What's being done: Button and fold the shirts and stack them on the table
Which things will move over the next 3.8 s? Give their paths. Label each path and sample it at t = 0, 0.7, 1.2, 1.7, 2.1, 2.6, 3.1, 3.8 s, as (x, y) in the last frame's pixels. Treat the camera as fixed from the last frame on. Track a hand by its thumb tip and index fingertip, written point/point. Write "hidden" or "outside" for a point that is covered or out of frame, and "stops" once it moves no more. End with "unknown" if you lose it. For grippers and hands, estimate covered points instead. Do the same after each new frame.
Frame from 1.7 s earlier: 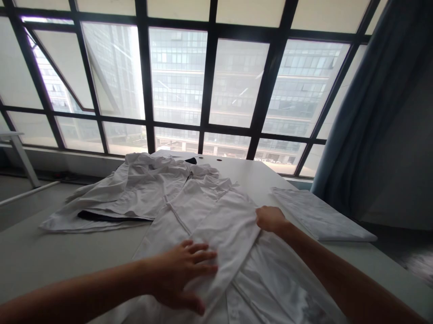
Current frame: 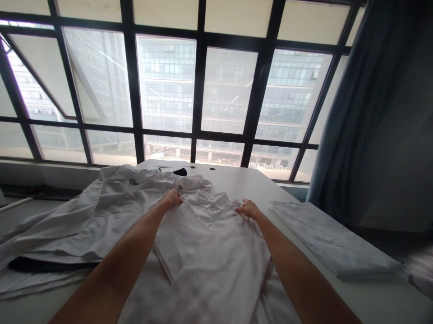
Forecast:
white button-up shirt: (210, 270) (205, 258) (203, 263) (205, 277) (210, 280) (222, 283) (202, 286) (209, 297)
left hand: (181, 201)/(181, 200) (177, 163)/(174, 160) (159, 224)/(158, 210) (122, 277)/(119, 255) (148, 270)/(155, 254) (199, 296)/(201, 280) outside/(202, 287) outside/(213, 318)

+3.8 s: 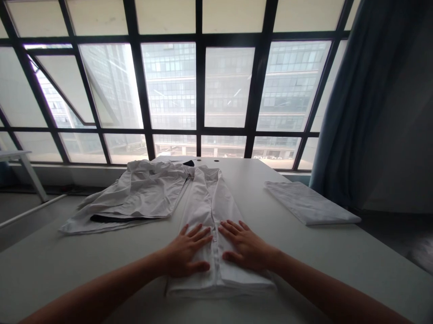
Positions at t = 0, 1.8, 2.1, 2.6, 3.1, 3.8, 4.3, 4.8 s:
white button-up shirt: (213, 227) (225, 220) (224, 221) (220, 221) (222, 234) (217, 210) (217, 214) (216, 210)
left hand: (211, 271)/(216, 239) (230, 184)/(229, 179) (237, 187)/(236, 183) (231, 190)/(233, 186) (187, 232)/(199, 228) (192, 211)/(193, 218) unknown
right hand: (221, 258)/(217, 229) (204, 257)/(201, 245) (208, 261)/(202, 243) (209, 260)/(203, 236) (256, 229)/(243, 215) (241, 208)/(241, 222) (234, 199)/(235, 201) (232, 193)/(235, 193)

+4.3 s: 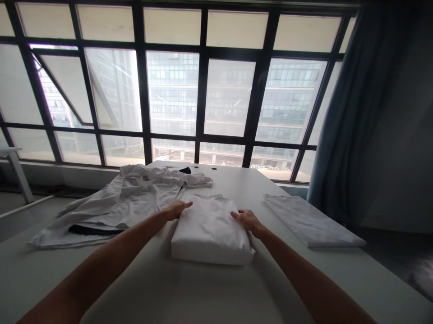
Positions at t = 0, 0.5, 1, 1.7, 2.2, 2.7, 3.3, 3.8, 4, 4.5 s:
white button-up shirt: (212, 229) (211, 224) (209, 223) (207, 225) (209, 228) (211, 233) (213, 241) (212, 239) (212, 240) (208, 245)
right hand: (230, 213)/(232, 215) (229, 206)/(232, 206) (236, 232)/(240, 220) (233, 243)/(240, 224) (240, 251)/(238, 230) (241, 256)/(240, 236) (235, 220)/(240, 214) (221, 197)/(223, 193) (222, 199)/(223, 194) (201, 215)/(205, 206)

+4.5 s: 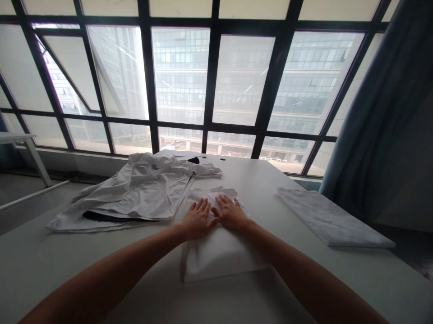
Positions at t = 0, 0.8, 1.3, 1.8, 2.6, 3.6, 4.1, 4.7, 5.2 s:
white button-up shirt: (220, 238) (221, 229) (224, 234) (225, 247) (244, 258) (318, 212) (332, 215) (317, 213) (317, 213)
left hand: (218, 220)/(211, 205) (218, 212)/(217, 204) (215, 247)/(210, 226) (205, 212)/(200, 201) (216, 238)/(216, 219) (219, 239)/(217, 225) (218, 240)/(217, 225) (178, 205)/(174, 202) (176, 202)/(172, 206)
right hand: (212, 208)/(216, 198) (220, 205)/(225, 197) (233, 230)/(236, 217) (217, 211)/(220, 200) (240, 209)/(246, 214) (299, 194)/(307, 199) (298, 212)/(295, 216) (264, 209)/(271, 211) (261, 221)/(265, 224)

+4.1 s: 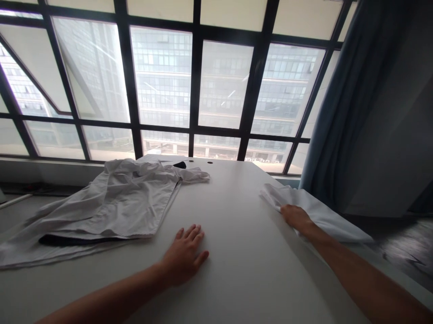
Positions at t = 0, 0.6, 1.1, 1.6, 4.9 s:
white button-up shirt: (315, 214) (310, 224) stops
white button-up shirt: (122, 200) (122, 200) (117, 201) (113, 200) (206, 239)
left hand: (207, 252)/(206, 235) (162, 216)/(159, 212) (160, 213)/(156, 217) (153, 206)/(154, 208) (197, 179)/(195, 178)
right hand: (283, 212)/(281, 217) (253, 213)/(259, 213) (250, 225)/(254, 228) (251, 225)/(254, 226) (216, 182)/(218, 184)

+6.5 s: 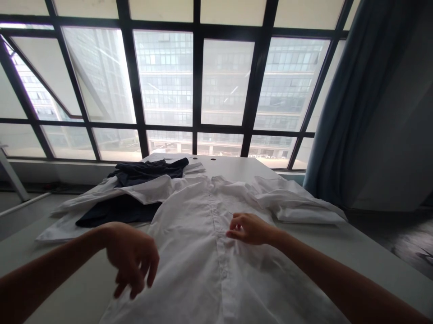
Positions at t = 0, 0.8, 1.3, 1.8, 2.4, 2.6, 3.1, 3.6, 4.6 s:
left hand: (145, 297)/(147, 293) (212, 214)/(210, 217) (213, 209)/(208, 213) stops
right hand: (225, 234)/(230, 232) (216, 212)/(216, 214) (215, 210)/(217, 212) (215, 210)/(216, 214) (215, 210)/(215, 213) (214, 210)/(215, 213) (213, 211)/(215, 213) (214, 210)/(215, 214) (217, 212)/(218, 217)

